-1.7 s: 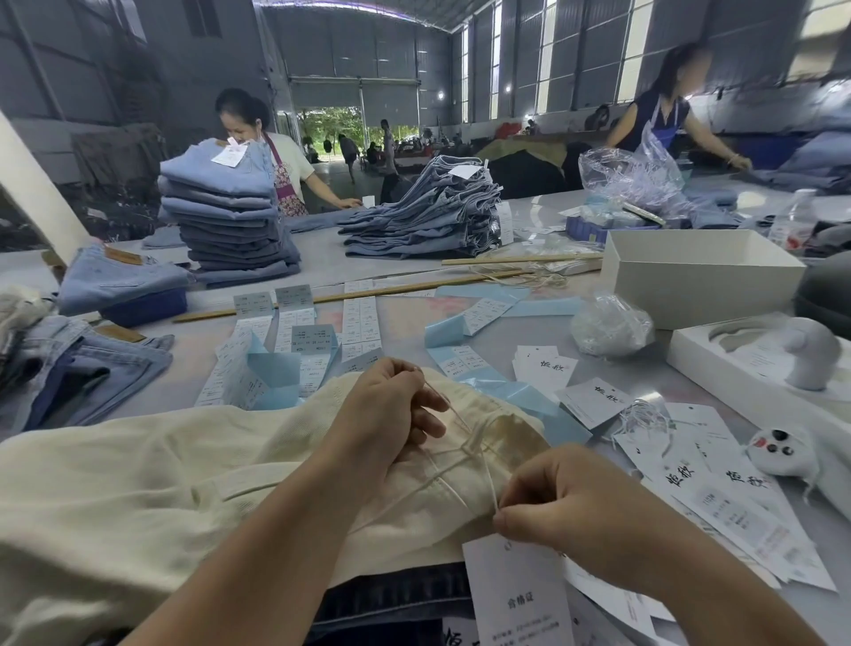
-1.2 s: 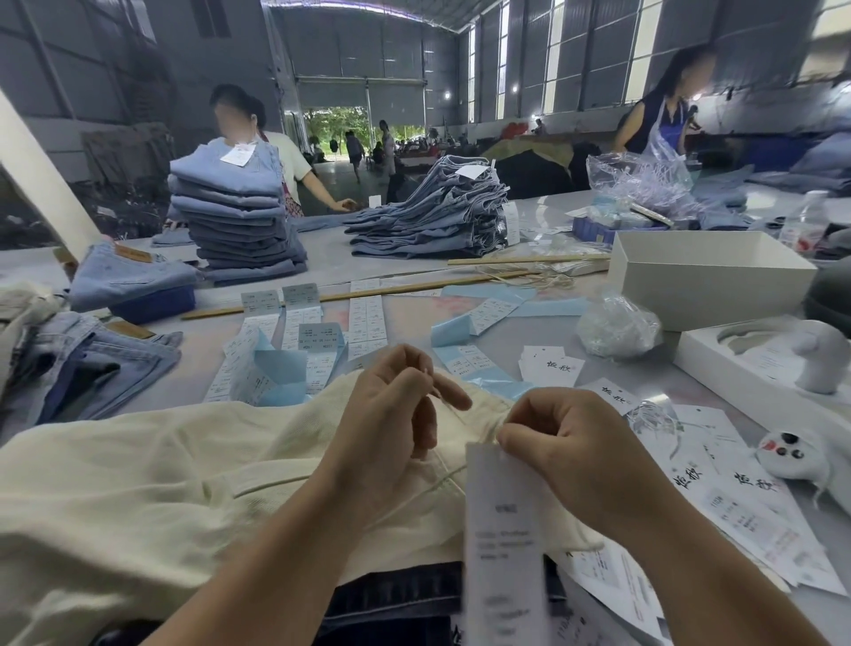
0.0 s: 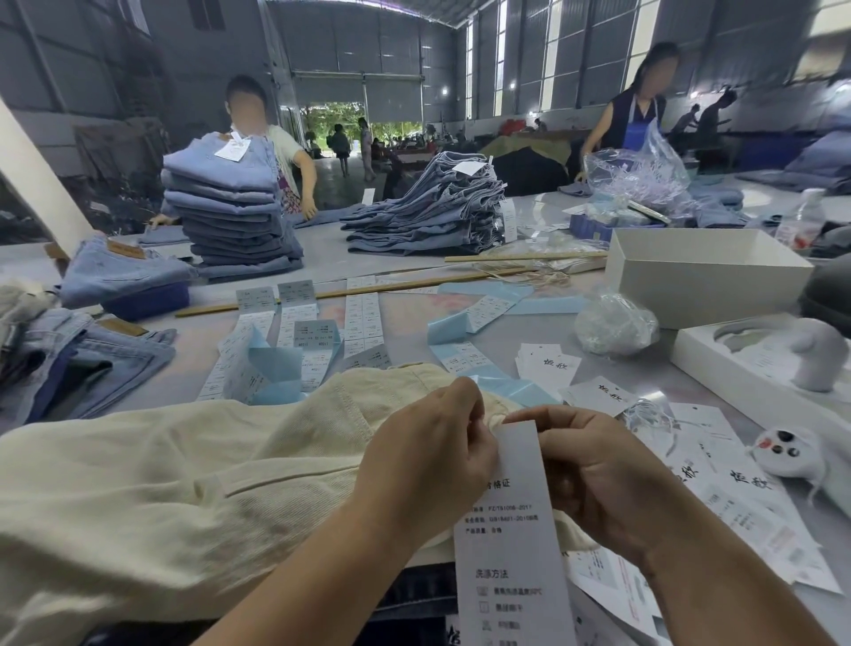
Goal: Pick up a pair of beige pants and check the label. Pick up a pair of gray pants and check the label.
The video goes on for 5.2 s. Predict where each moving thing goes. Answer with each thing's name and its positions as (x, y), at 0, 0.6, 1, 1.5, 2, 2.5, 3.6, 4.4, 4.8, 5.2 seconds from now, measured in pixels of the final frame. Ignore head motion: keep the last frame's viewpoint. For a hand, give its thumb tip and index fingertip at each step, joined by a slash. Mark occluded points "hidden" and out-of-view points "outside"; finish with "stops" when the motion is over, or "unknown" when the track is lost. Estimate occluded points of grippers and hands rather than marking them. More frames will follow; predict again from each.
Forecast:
beige pants: (253, 493) (253, 493) (253, 493) (253, 493) (253, 493) (253, 493) (253, 493) (253, 493) (278, 512) (46, 534)
white hang tag with string: (512, 539) (495, 549) (539, 534) (554, 525) (550, 529) (548, 530) (547, 540) (539, 540) stops
left hand: (486, 415)/(476, 424) (486, 424)/(479, 423) (484, 417)/(477, 425) (479, 404)/(486, 404) (488, 409)/(494, 421) (490, 415)/(494, 428) (480, 421)/(475, 439) (358, 390)/(357, 396) (221, 462)/(196, 426) (20, 436)/outside
right hand: (517, 453)/(497, 441) (489, 447)/(490, 448) (545, 395)/(544, 386) (510, 411)/(495, 398) (499, 408)/(491, 409) (494, 409)/(490, 411) (480, 428)/(493, 421) (413, 329)/(436, 374) (202, 477)/(226, 452) outside/(12, 423)

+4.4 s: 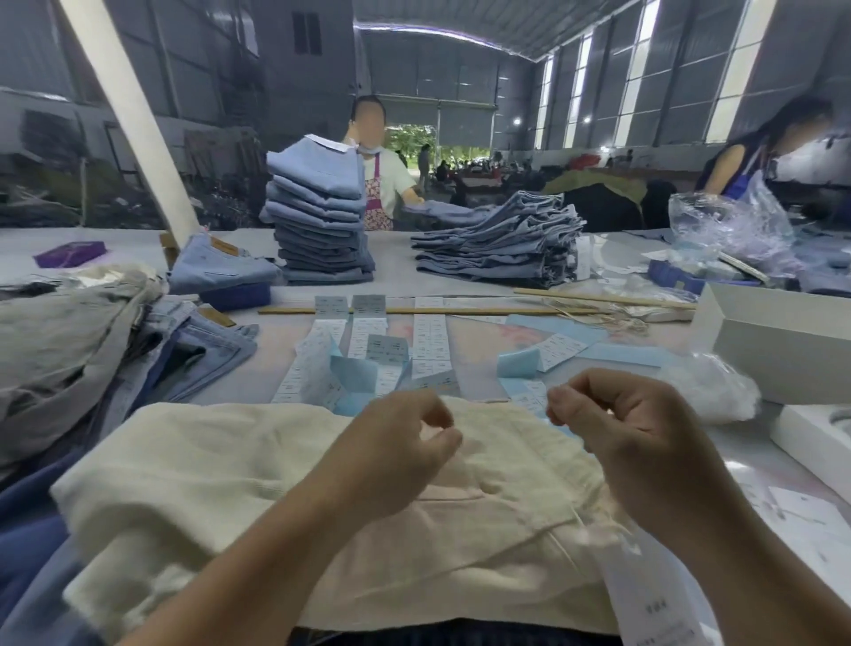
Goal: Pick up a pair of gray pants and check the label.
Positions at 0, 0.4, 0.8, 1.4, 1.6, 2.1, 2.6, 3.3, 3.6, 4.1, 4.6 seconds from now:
beige pants: (306, 486) (332, 523) (173, 428) stops
gray pants: (64, 360) (64, 360) (64, 360) outside outside outside outside (185, 388) (341, 419) (407, 470) (359, 487)
left hand: (462, 425)/(459, 431) (318, 470)/(293, 429) (155, 414)/(119, 404) (59, 419)/(1, 376) (29, 400)/(7, 385) outside (73, 398)/outside (220, 462)/(236, 404) (370, 445)/(388, 376) (429, 509)/(442, 512) (346, 432)/(308, 400)
right hand: (544, 380)/(558, 428) (308, 484)/(323, 462) (136, 441)/(152, 402) (52, 398)/(91, 380) (23, 394)/(74, 379) (55, 314)/(104, 336) (34, 333)/(73, 291) (287, 326)/(339, 310) (412, 365)/(465, 343) (557, 365)/(620, 331) (510, 450)/(521, 444)

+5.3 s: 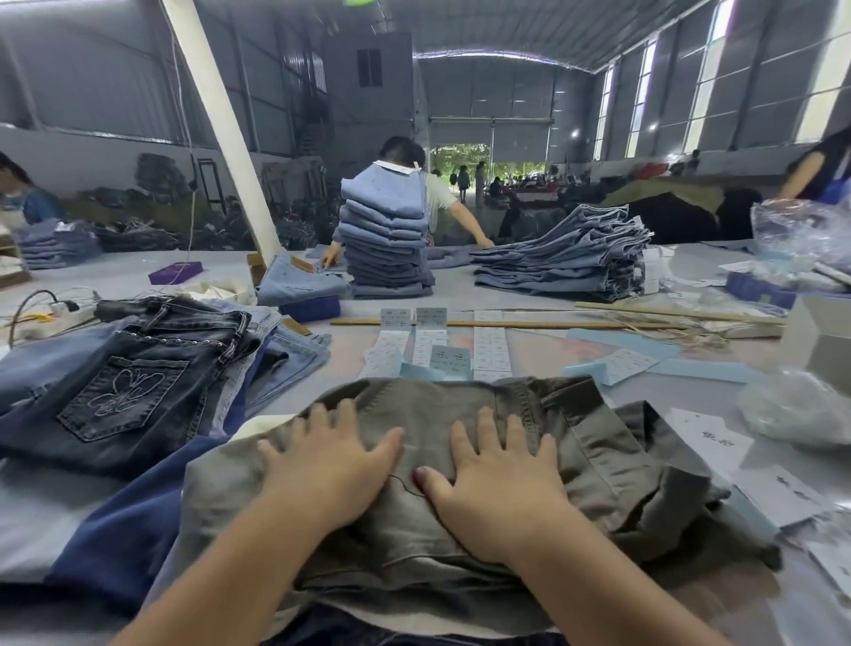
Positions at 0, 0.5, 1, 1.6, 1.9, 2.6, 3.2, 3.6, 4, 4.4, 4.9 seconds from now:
gray pants: (419, 480) (446, 489) (431, 479) (431, 470) (431, 475) (440, 475) (431, 495) (428, 501) (420, 494) (435, 488) (426, 489)
left hand: (397, 429)/(344, 399) (444, 420)/(397, 384) (606, 453)/(561, 397) (583, 423)/(562, 405) (623, 415)/(583, 442) (604, 398)/(582, 439) (534, 412)/(546, 434) (588, 471)/(561, 487) (546, 426)/(521, 403) (578, 399)/(565, 411) (518, 423)/(525, 422)
right hand: (420, 463)/(455, 413) (571, 440)/(610, 427) (609, 465)/(628, 443) (625, 443)/(654, 404) (624, 452)/(654, 427) (629, 439)/(642, 438) (631, 451)/(625, 476) (583, 551)/(574, 545) (580, 419)/(575, 423) (575, 384)/(556, 415) (574, 398)/(584, 438)

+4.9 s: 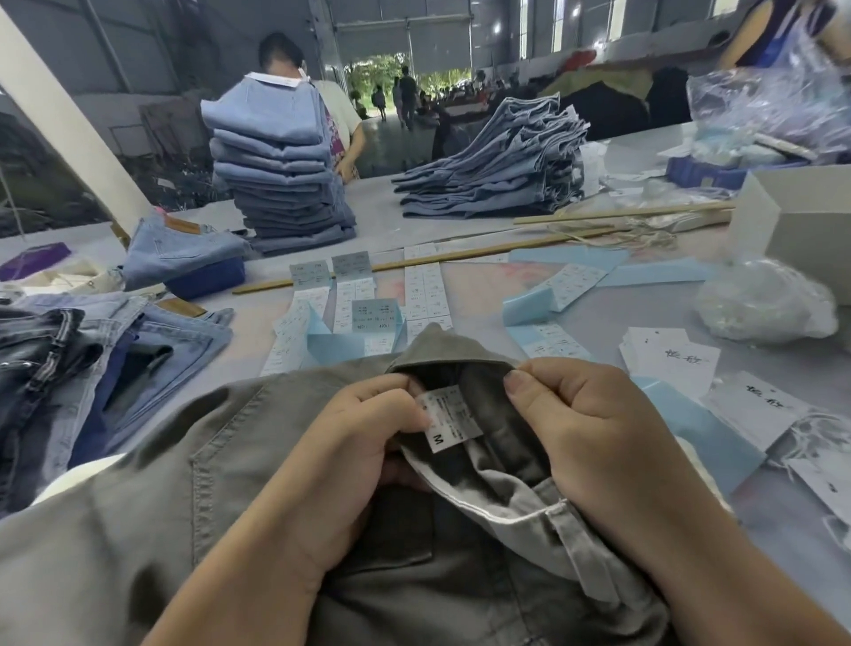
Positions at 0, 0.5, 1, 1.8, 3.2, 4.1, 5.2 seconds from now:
gray pants: (332, 519) (339, 511) (345, 498) (346, 428) stops
blue-backed sticker strip: (548, 342) (548, 342) (548, 342) (581, 338) (542, 338) (547, 328) (535, 336)
left hand: (429, 431)/(437, 430) (432, 430)/(445, 431) (430, 428)/(440, 423) (572, 352)/(551, 352) (544, 365)/(525, 357) (546, 348)/(547, 352) (507, 320)/(504, 324)
right hand: (508, 371)/(529, 427) (491, 386)/(474, 400) (496, 389)/(485, 411) (587, 340)/(582, 346) (562, 372)/(554, 356) (565, 356)/(561, 335) (578, 367)/(560, 351)

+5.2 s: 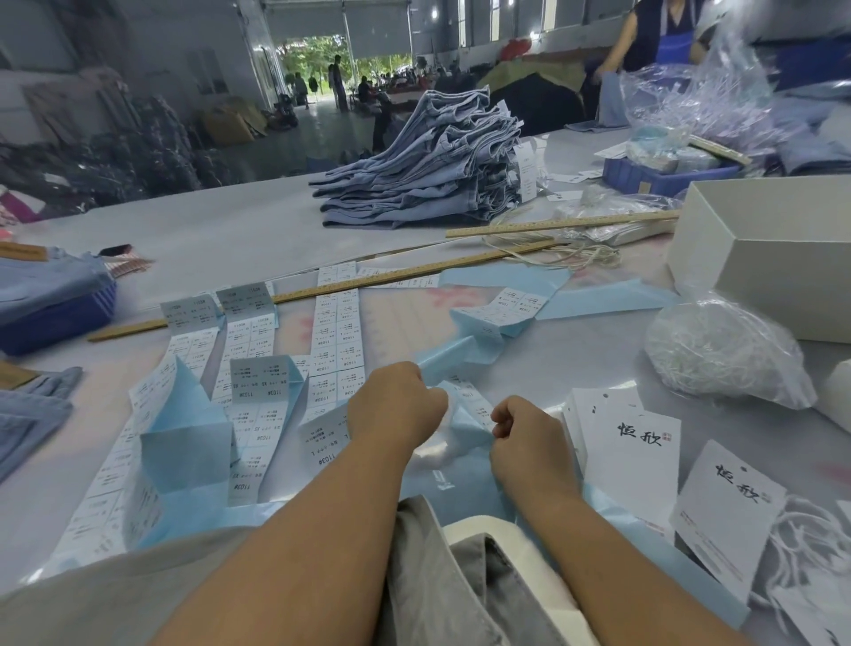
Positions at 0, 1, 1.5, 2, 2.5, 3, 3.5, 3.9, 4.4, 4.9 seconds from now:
white branded hang tag: (727, 514) (727, 514) (732, 544) (716, 526) (796, 461) outside outside outside outside (758, 614)
small printed sticker: (489, 420) (849, 494) (777, 509) (751, 510) (838, 472) outside outside outside outside (790, 640)
blue-backed sticker strip: (461, 404) (514, 440) stops
left hand: (425, 388)/(420, 397) (804, 471)/(772, 481) (728, 492)/(687, 473) (689, 494)/(685, 477) (734, 466)/(770, 463) outside outside outside outside (716, 645)/outside
right hand: (514, 446)/(492, 426) outside (816, 521)/(781, 503) (802, 524)/(759, 501) outside outside outside outside outside/(818, 593) (848, 602)/outside

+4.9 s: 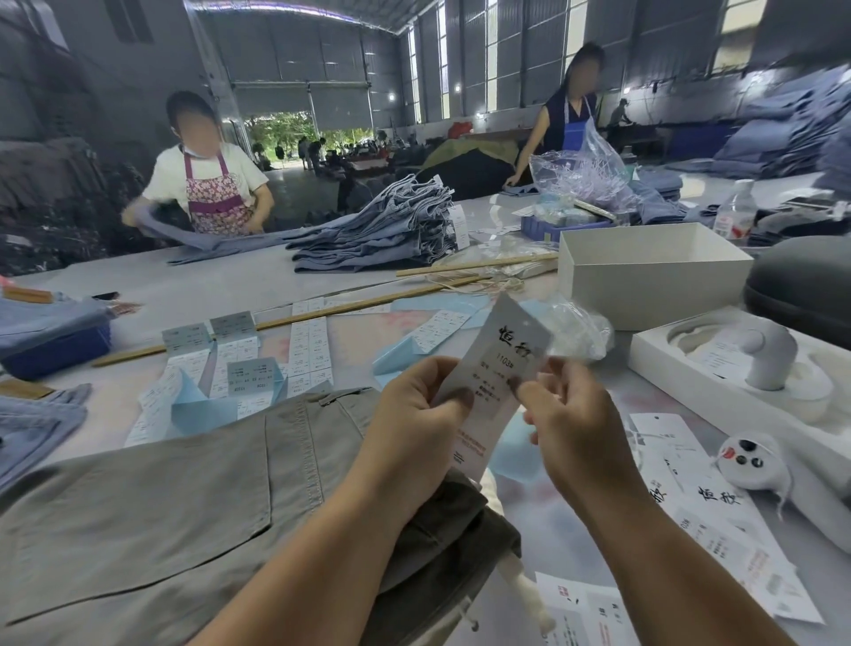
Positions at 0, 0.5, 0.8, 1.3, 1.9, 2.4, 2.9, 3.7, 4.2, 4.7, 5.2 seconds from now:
white branded hang tag: (491, 386) (496, 391) (490, 393) (399, 430) (308, 535) (367, 496) (504, 450) (512, 457) (510, 456) (515, 448) (535, 401)
small printed sticker: (492, 384) (492, 391) (487, 392) (407, 423) (328, 515) (382, 484) (503, 444) (511, 456) (511, 452) (517, 446) (539, 397)
white tag string: hidden hidden hidden hidden hidden hidden (590, 433) (577, 423) (565, 410) (577, 434) (578, 369)
left hand: (466, 388)/(491, 374) (473, 362)/(488, 382) (481, 345)/(488, 361) (445, 373)/(443, 409) (367, 482)/(354, 468) (415, 442)/(402, 438) (525, 393)/(523, 394) (517, 404)/(524, 405) (516, 400)/(519, 399) (519, 391)/(523, 394) (532, 355)/(529, 355)
right hand: (520, 376)/(524, 369) (518, 357)/(500, 360) (507, 356)/(496, 360) (452, 376)/(466, 349) (375, 466)/(393, 470) (556, 476)/(549, 482) (575, 448)/(588, 461) (575, 449)/(564, 448) (567, 413)/(561, 421) (592, 423)/(583, 426) (584, 348)/(578, 355)

